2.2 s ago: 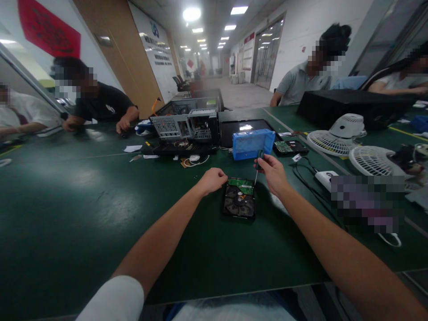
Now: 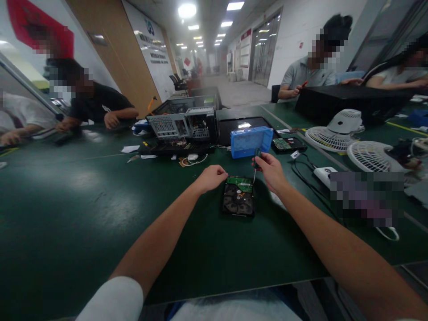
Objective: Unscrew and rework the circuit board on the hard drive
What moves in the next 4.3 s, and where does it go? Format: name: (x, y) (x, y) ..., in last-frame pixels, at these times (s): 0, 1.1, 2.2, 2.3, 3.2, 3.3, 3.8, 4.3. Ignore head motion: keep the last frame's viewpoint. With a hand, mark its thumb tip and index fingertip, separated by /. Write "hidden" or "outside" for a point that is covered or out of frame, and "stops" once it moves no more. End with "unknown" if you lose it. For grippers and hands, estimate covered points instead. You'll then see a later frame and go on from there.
small dark-handled screwdriver: (256, 164) (256, 165) (256, 165) (256, 165) (256, 164) (256, 166) (241, 165) (223, 154)
right hand: (255, 158)/(255, 155) (255, 158)/(256, 155) (255, 158)/(255, 155) (255, 158)/(255, 155) (254, 158)/(256, 155) (253, 158)/(255, 155) (239, 169)/(245, 163) (244, 165)/(245, 163)

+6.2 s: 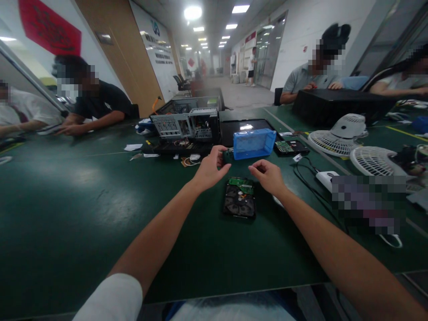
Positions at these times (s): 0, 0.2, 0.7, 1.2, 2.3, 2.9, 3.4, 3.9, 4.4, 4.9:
left hand: (229, 166)/(227, 151) (230, 166)/(227, 151) (234, 164)/(230, 153) (227, 157)/(233, 152) (228, 161)/(230, 151) (228, 161)/(233, 152) (232, 159)/(229, 155) (225, 156)/(232, 153) (233, 160)/(228, 155) (232, 159)/(227, 156)
right hand: (250, 167)/(253, 169) (250, 168)/(252, 169) (251, 167)/(252, 170) (250, 175)/(248, 174) (245, 180)/(248, 176) stops

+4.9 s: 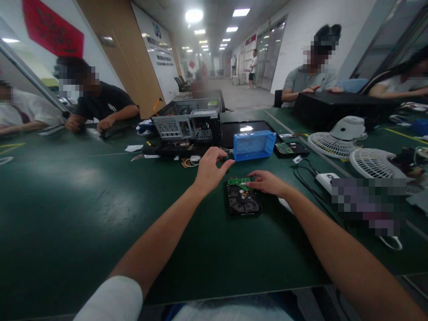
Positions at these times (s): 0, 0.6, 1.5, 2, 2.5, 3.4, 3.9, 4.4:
left hand: (232, 160)/(227, 157) (233, 156)/(229, 153) (225, 152)/(228, 154) (228, 152)/(230, 156) (220, 153)/(222, 153) stops

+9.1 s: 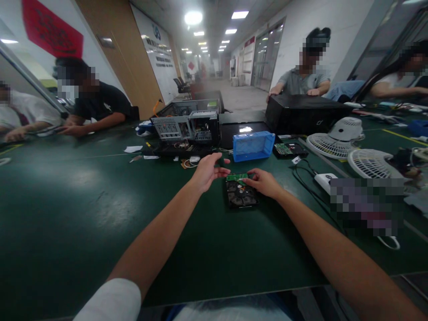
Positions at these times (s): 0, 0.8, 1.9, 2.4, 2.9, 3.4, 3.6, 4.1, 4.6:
left hand: (223, 154)/(223, 156) (224, 154)/(225, 158) (226, 156)/(232, 162) (223, 150)/(228, 161) (224, 152)/(223, 159) (224, 154)/(223, 154) (223, 155)/(224, 154) stops
right hand: (244, 180)/(247, 174) (244, 180)/(247, 175) (245, 179)/(248, 174) (244, 179)/(247, 175) (245, 179)/(247, 176) (233, 187)/(240, 186) (226, 196)/(238, 187) (231, 197)/(236, 181) (233, 190)/(237, 176)

